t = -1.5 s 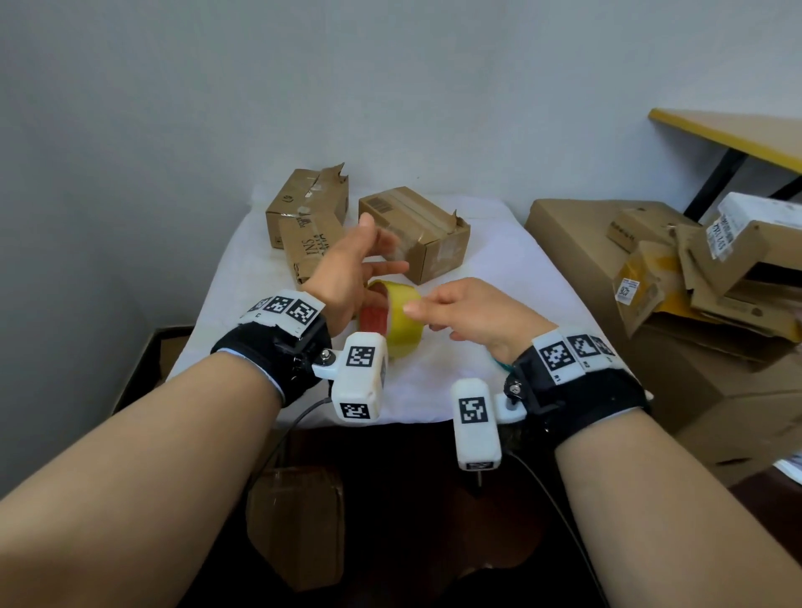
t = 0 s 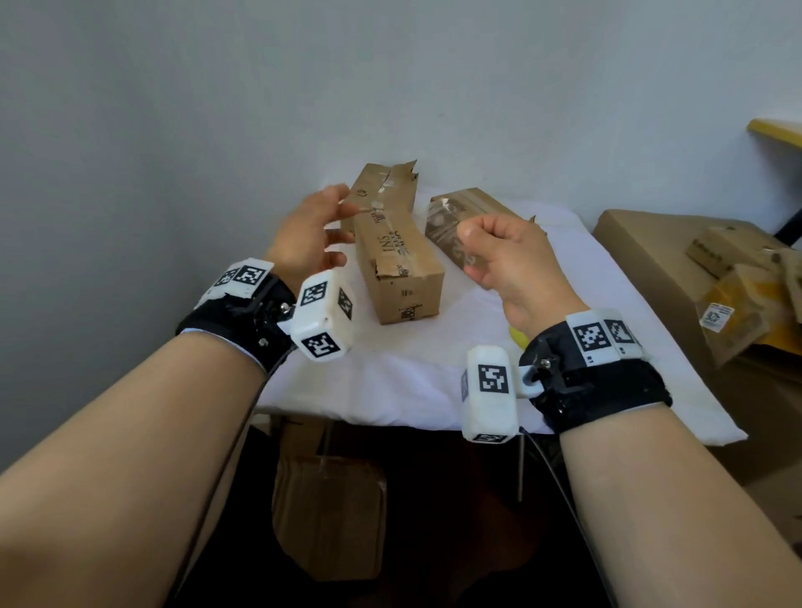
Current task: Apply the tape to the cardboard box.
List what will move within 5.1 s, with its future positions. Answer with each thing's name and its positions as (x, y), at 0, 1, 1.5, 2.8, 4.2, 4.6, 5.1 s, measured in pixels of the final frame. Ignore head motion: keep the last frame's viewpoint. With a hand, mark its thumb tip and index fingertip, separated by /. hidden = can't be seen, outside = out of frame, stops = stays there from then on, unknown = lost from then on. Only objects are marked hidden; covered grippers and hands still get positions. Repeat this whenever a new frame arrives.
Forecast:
small cardboard box with black lettering: (397, 266) (404, 269) (420, 266) (412, 283) (413, 291) stops
strip of clear tape: (447, 226) (466, 201) (483, 203) hidden (404, 182) (410, 182) (401, 188)
left hand: (336, 189)/(349, 196) (376, 260)/(383, 244) (417, 272)/(409, 234) (407, 304)/(415, 267) (389, 297)/(398, 257) (387, 281)/(383, 258) (387, 289)/(381, 278)
right hand: (457, 230)/(460, 235) (423, 266)/(463, 214) (416, 285)/(484, 207) (406, 282)/(436, 199) (413, 277)/(415, 199) (416, 268)/(422, 199) (417, 271)/(417, 206)

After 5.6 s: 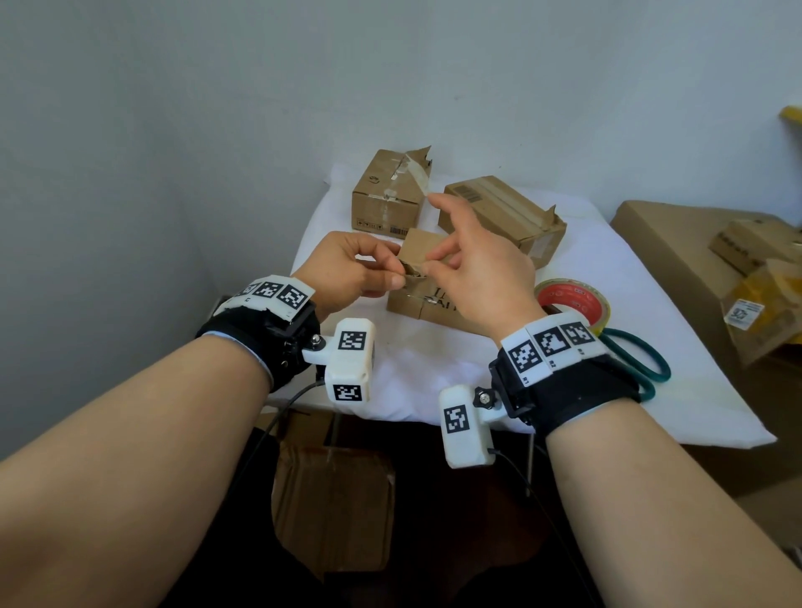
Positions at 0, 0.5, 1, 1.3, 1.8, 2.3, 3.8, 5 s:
strip of clear tape: (417, 176) (409, 181) (421, 182) (411, 193) (402, 201) hidden (403, 213) hidden
left hand: (400, 285)/(399, 275) (399, 273)/(387, 249) (406, 272)/(418, 255) (404, 274)/(408, 262) (403, 274)/(407, 263) (402, 271)/(408, 260) (400, 267)/(409, 232) (417, 283)/(417, 235)
right hand: (434, 259)/(433, 194) (437, 270)/(424, 200) (434, 249)/(438, 199) (433, 261)/(433, 207) (413, 272)/(423, 214) (432, 258)/(434, 215) (436, 262)/(429, 221) (433, 266)/(447, 188)

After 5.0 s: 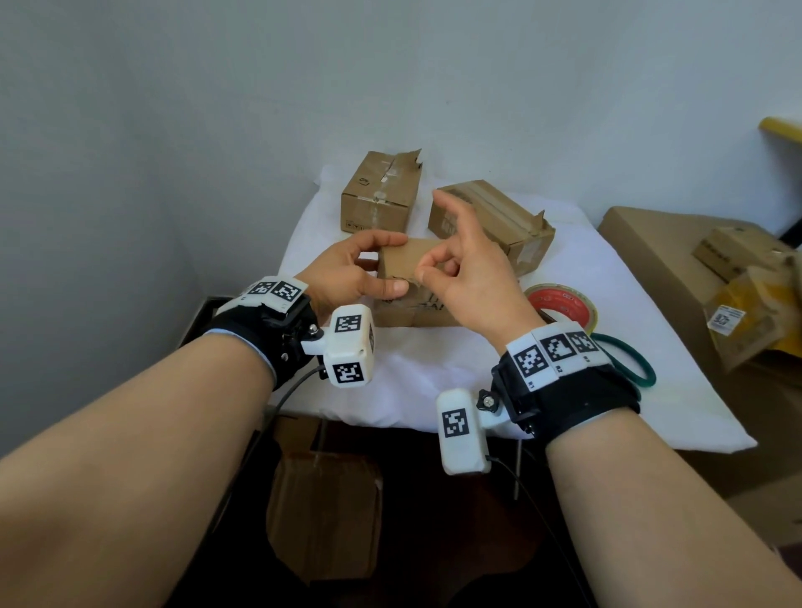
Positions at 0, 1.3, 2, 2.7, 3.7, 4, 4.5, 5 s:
strip of clear tape: hidden (416, 243) (422, 256) (430, 256) (414, 270) stops
left hand: (406, 288)/(406, 239) (375, 231)/(384, 232) (396, 264)/(395, 258) (394, 251)/(401, 224) (415, 301)/(416, 247) stops
right hand: (423, 270)/(436, 192) (443, 238)/(438, 253) (447, 247)/(430, 264) (452, 256)/(451, 259) (422, 269)/(434, 281) (424, 270)/(435, 281) (427, 273)/(438, 280) (420, 262)/(436, 275)

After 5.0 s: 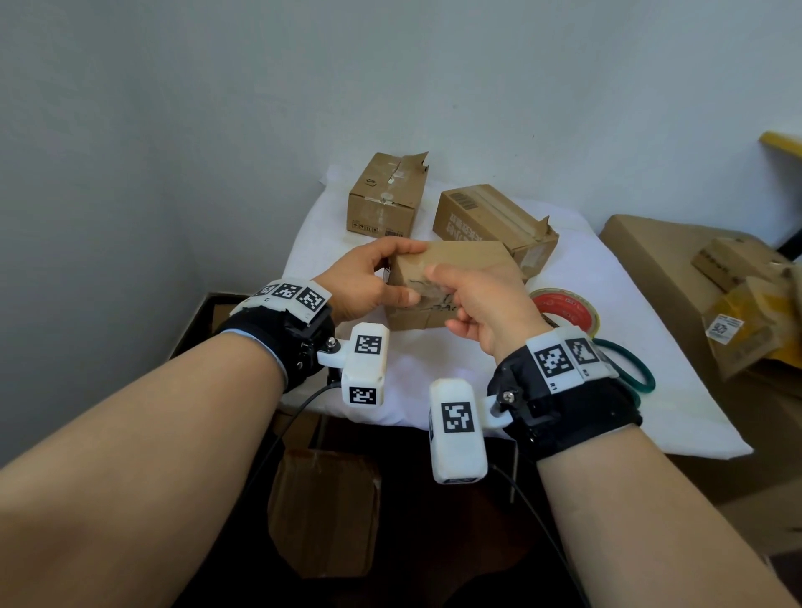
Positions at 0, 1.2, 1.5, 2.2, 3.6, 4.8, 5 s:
right hand: (427, 263)/(442, 277) (430, 246)/(435, 262) (427, 251)/(437, 266) (427, 243)/(432, 261) (424, 256)/(436, 268) stops

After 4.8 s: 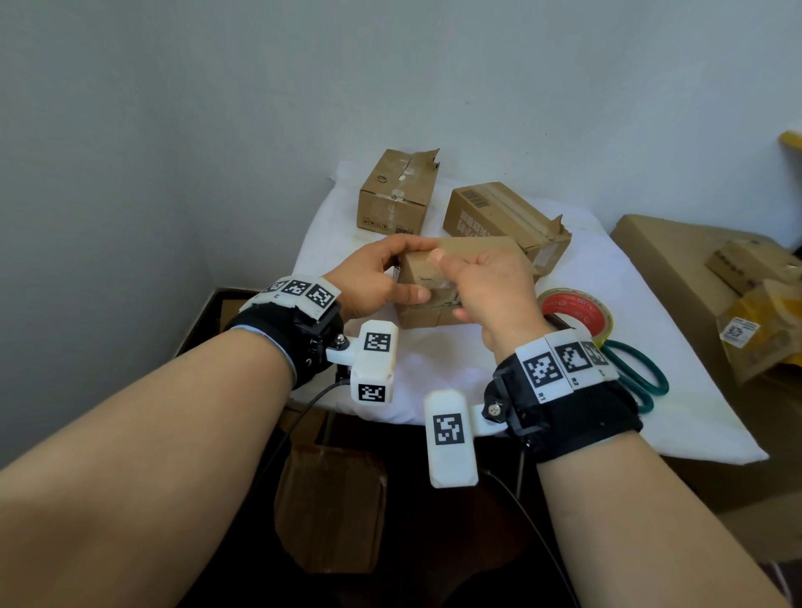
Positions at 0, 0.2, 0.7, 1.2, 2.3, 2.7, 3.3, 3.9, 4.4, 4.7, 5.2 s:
small cardboard box with black lettering: (456, 280) (456, 280) (455, 279) (455, 280) (457, 279) (458, 279) (458, 279) (455, 282) (464, 289) stops
strip of clear tape: (430, 275) (429, 275) (429, 274) (427, 275) (429, 271) (438, 274) (435, 273) (439, 275) (446, 249) (446, 243) (452, 241)
left hand: (425, 297)/(434, 245) (427, 297)/(432, 245) (427, 297)/(432, 245) (428, 297)/(433, 245) (421, 274)/(438, 245) (415, 265)/(433, 247) (417, 265)/(434, 247) (419, 302)/(439, 234) (439, 265)/(436, 248) (438, 264)/(437, 255) (436, 270)/(444, 254)
right hand: (435, 247)/(440, 269) (438, 247)/(442, 267) (439, 246)/(445, 264) (423, 256)/(446, 286) (433, 256)/(460, 271) (467, 240)/(459, 279) (451, 266)/(466, 270) (461, 306)/(454, 247) (459, 258)/(466, 222) (456, 253)/(465, 224) (455, 241)/(467, 223)

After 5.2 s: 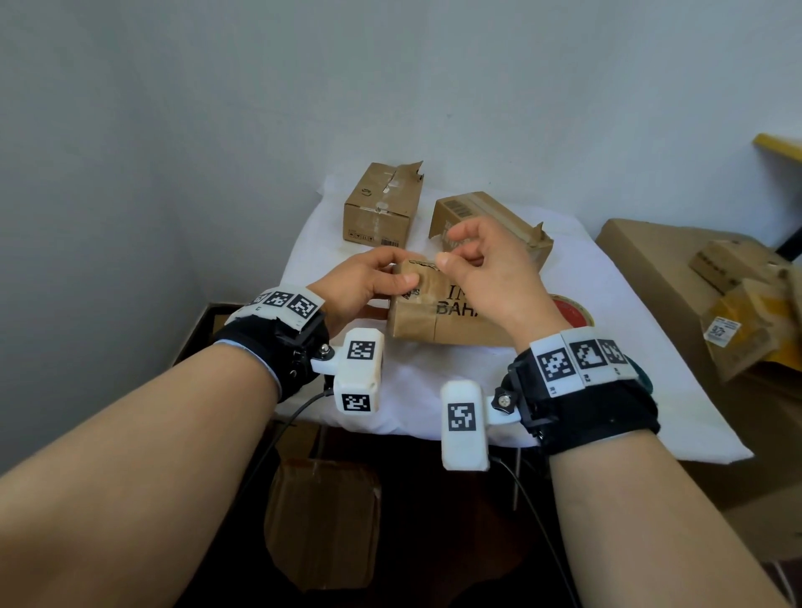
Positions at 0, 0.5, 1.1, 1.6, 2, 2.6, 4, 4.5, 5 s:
strip of clear tape: (432, 252) (429, 254) (429, 252) (429, 253) (428, 253) (432, 248) (429, 251) (425, 260) (423, 265)
left hand: (417, 281)/(425, 264) (415, 275)/(427, 258) (416, 277)/(431, 259) (417, 278)/(430, 261) (419, 279)/(432, 262) (426, 278)/(429, 241) (416, 285)/(404, 269) stops
right hand: (435, 252)/(446, 234) (435, 275)/(442, 240) (436, 273)/(439, 245) (430, 264)/(436, 243) (434, 263)/(439, 243) (440, 257)/(446, 245) (439, 253)/(442, 238) (445, 264)/(435, 258) (438, 270)/(427, 256)

